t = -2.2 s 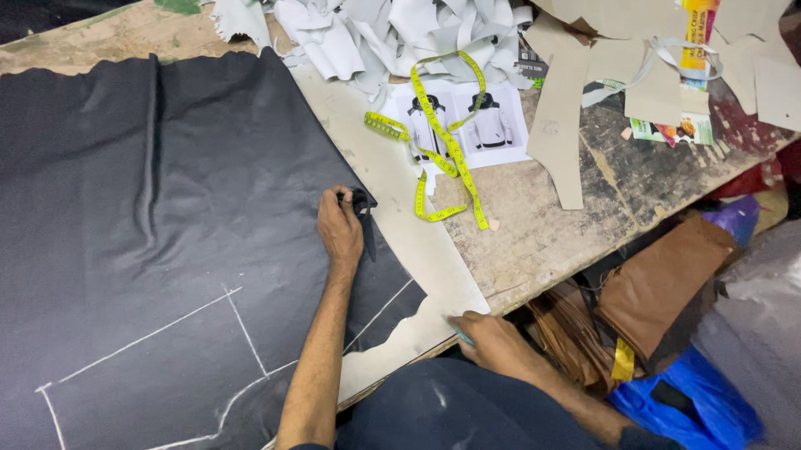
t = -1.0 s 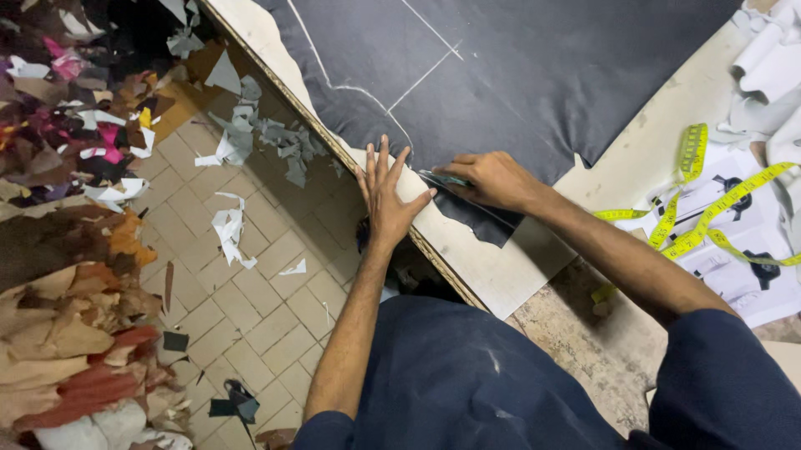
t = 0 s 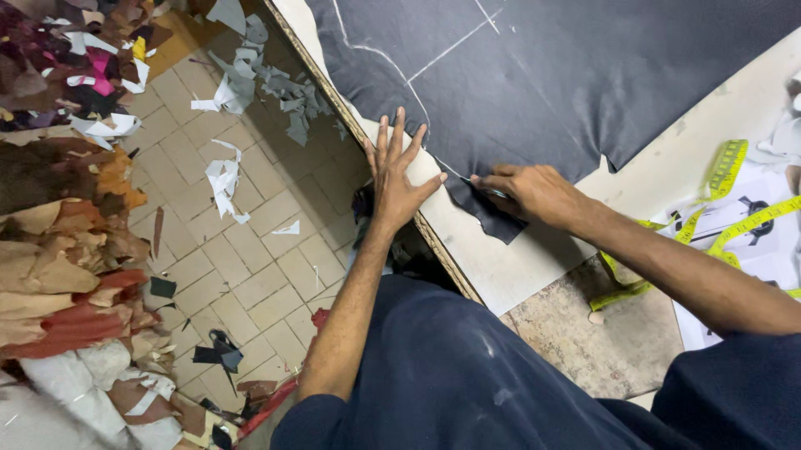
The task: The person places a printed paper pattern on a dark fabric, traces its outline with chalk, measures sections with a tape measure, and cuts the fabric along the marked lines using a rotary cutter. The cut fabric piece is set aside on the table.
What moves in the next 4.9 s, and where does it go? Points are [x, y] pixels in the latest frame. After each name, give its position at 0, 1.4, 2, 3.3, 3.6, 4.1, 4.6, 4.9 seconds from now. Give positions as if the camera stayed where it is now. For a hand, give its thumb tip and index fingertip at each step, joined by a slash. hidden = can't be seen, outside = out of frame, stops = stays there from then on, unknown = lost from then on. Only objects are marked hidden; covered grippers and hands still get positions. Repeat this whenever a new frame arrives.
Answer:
light blue utility knife: [491, 190] [540, 201] [388, 64] [435, 101] [456, 122] [469, 157] [450, 195] [438, 230]
large dark fabric sheet: [588, 63] [588, 63] outside outside outside outside [597, 10] [604, 4]
small dark fabric offcut: [488, 216] [349, 206] [244, 143] stops
left hand: [445, 180]/[426, 128] [345, 187]/[346, 180] [353, 75]/[328, 62] [361, 78]/[346, 76] [361, 75]/[346, 74] [364, 77]/[348, 75] stops
right hand: [495, 198]/[471, 178] [541, 214]/[538, 191] [406, 70]/[386, 58] [442, 112]/[423, 91] [453, 131]/[439, 109] [471, 167]/[460, 140] [440, 200]/[451, 175] [432, 210]/[435, 194]

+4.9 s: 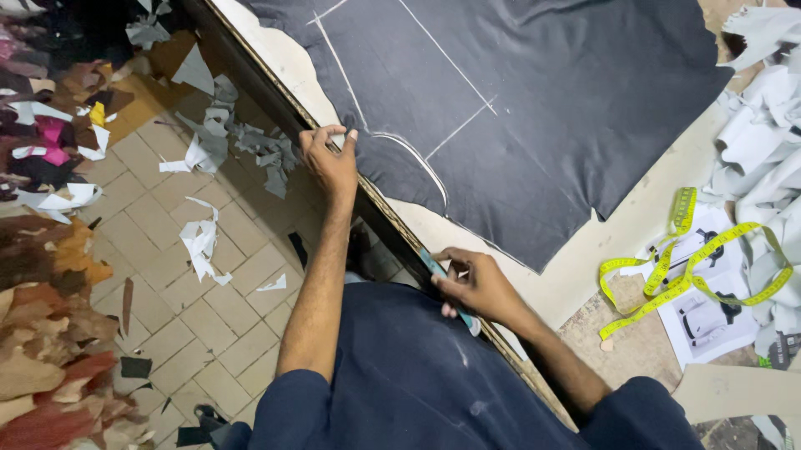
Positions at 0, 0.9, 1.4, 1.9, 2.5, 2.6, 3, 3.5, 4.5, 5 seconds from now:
light blue utility knife: [446, 285] [347, 37] [336, 26] [357, 64] [428, 131] [447, 60] outside outside outside [419, 2]
large dark fabric sheet: [569, 75] outside outside [512, 2] outside outside outside outside outside [521, 2]
left hand: [355, 135]/[342, 134] [326, 31]/outside [320, 33]/outside [321, 30]/outside outside outside outside outside outside [384, 12]/outside
right hand: [439, 267]/[437, 248] [348, 53]/[343, 24] [333, 33]/[326, 9] [357, 78]/[350, 53] [440, 145]/[430, 124] [458, 76]/[438, 54] outside outside outside [420, 11]/outside

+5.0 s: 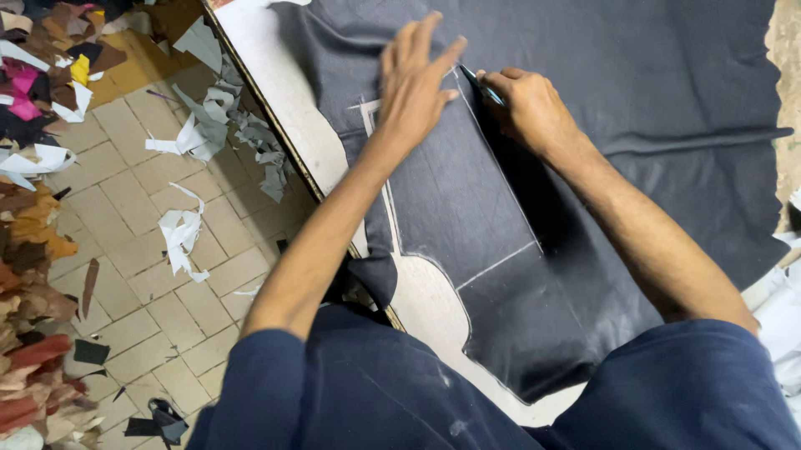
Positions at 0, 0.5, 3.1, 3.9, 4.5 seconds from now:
light blue utility knife: [488, 90] [487, 76] [611, 338] [612, 383] [585, 395]
large dark fabric sheet: [613, 131] [639, 138] [633, 127] stops
cut dark fabric panel: hidden hidden [470, 226] [476, 212] [452, 269]
left hand: [444, 86]/[453, 37] [460, 57]/[478, 33] [458, 11]/[467, 2] [453, 54]/[438, 29] [388, 62]/[372, 56]
right hand: [486, 101]/[478, 76] [489, 89]/[484, 64] [631, 370]/[621, 333] [615, 411]/[642, 405] [527, 423]/[538, 418]

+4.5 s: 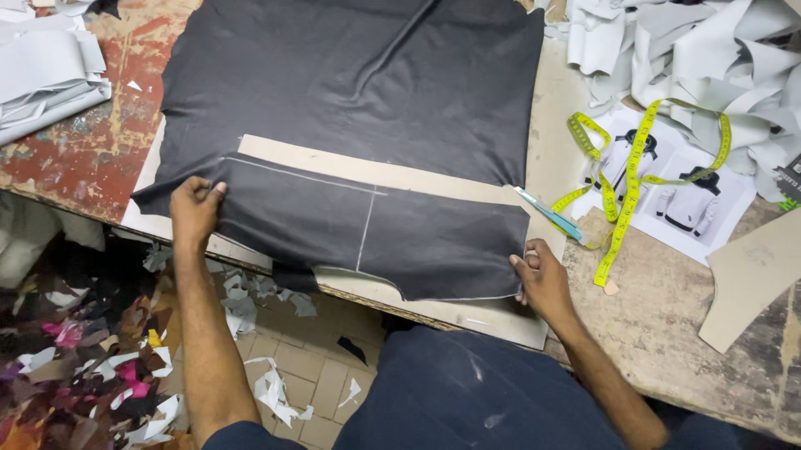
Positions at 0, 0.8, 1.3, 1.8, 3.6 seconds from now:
light blue utility knife: [551, 215] [551, 215] [551, 215] [551, 215] [527, 202]
cut dark fabric panel: [369, 234] [457, 264] [449, 266] [449, 244] outside
left hand: [223, 185]/[216, 191] [427, 247]/[437, 223] [403, 274]/[406, 234] [380, 236]/[366, 205] [158, 181]/[108, 177]
right hand: [512, 260]/[522, 251] [505, 298]/[511, 265] [514, 295]/[513, 277] [518, 278]/[535, 274] [505, 202]/[534, 201]

